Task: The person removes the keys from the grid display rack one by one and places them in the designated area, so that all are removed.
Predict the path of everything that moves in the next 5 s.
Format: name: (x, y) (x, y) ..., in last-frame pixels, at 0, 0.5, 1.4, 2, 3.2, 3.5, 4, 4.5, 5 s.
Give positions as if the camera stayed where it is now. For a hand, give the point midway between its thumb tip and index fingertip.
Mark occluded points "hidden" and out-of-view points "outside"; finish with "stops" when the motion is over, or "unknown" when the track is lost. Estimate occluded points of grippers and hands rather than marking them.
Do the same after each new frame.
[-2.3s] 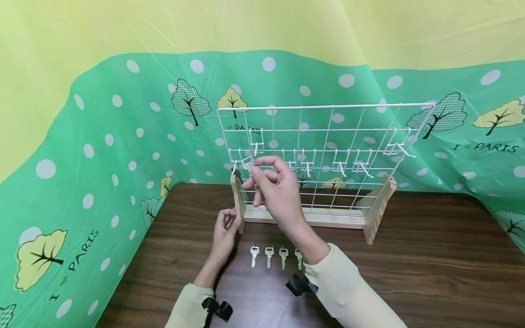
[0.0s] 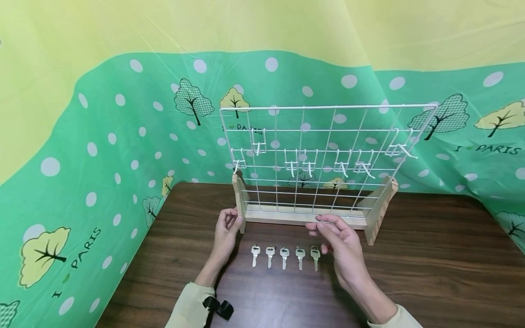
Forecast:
silver key: (317, 225) (330, 234) (328, 252) (329, 258) stops
right hand: (325, 222) (335, 231) (337, 244) (339, 252) (337, 260) (338, 259) (338, 258) (343, 252) (348, 242)

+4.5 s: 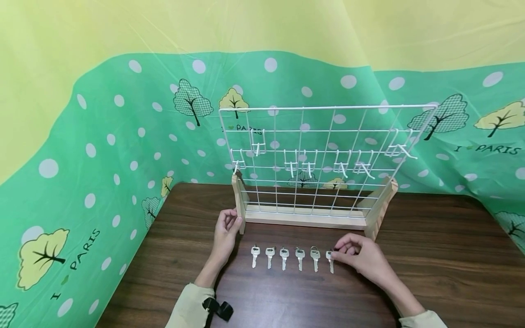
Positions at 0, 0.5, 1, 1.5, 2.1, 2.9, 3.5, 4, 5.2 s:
right hand: (343, 253) (347, 242) (342, 241) (328, 238) (302, 229) (269, 204) (252, 185) (247, 178) (242, 180)

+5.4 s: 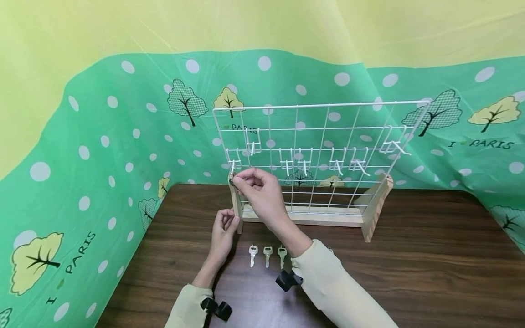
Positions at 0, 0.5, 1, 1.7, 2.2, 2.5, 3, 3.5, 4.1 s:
silver key: (234, 185) (243, 189) (268, 202) (299, 224) (327, 238) (338, 245) (343, 253) (346, 256) (346, 259)
right hand: (241, 180) (250, 184) (275, 196) (309, 217) (336, 230) (349, 236) (354, 245) (356, 250) (357, 253)

